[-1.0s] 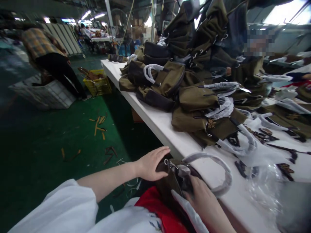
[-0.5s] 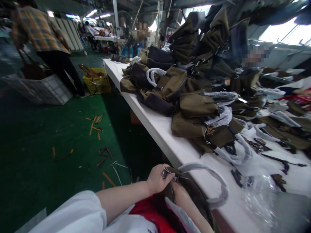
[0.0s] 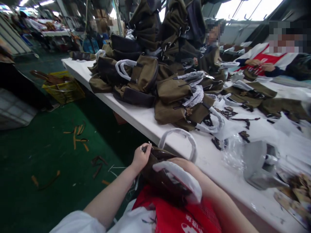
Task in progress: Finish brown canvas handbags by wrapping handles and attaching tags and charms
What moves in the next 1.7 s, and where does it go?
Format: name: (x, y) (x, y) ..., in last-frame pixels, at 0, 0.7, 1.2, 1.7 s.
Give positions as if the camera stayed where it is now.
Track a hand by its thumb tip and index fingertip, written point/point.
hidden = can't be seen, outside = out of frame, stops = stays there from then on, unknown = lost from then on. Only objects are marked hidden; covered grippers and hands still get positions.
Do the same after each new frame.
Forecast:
brown canvas handbag with wrapped handles: (166, 176) (164, 170) (167, 170) (170, 171)
right hand: (173, 172)/(167, 172) (178, 182)/(176, 172) unknown

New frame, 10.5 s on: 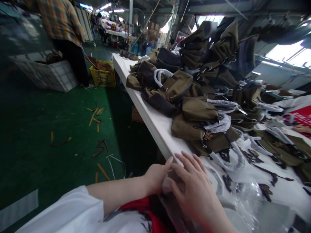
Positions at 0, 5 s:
brown canvas handbag with wrapped handles: (176, 208) (171, 190)
right hand: (174, 179)/(173, 167) (177, 185)/(177, 181)

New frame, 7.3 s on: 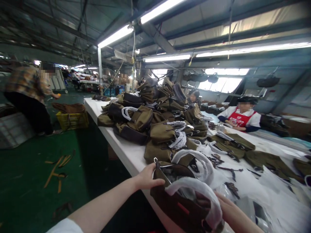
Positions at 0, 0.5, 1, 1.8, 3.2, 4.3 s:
brown canvas handbag with wrapped handles: (181, 197) (190, 207) (171, 193) (174, 197) (191, 209) (191, 197)
left hand: (164, 180)/(163, 163) (186, 202)/(186, 187) (159, 165)/(160, 166) (156, 166)/(156, 165) (208, 197)/(209, 196) (181, 167)/(184, 155)
right hand: (203, 192)/(196, 194) (198, 210)/(193, 204) (183, 197)/(179, 188) (199, 226)/(203, 204) (239, 213)/(229, 217) (215, 196)/(224, 183)

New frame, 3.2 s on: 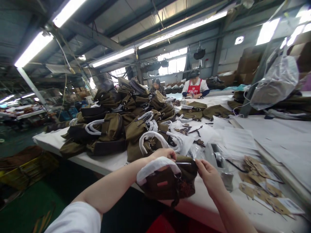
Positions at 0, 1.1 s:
brown canvas handbag with wrapped handles: (168, 179) (159, 171)
left hand: (175, 162)/(176, 161) (147, 153)/(146, 142)
right hand: (195, 160)/(193, 166) (173, 160)/(177, 147)

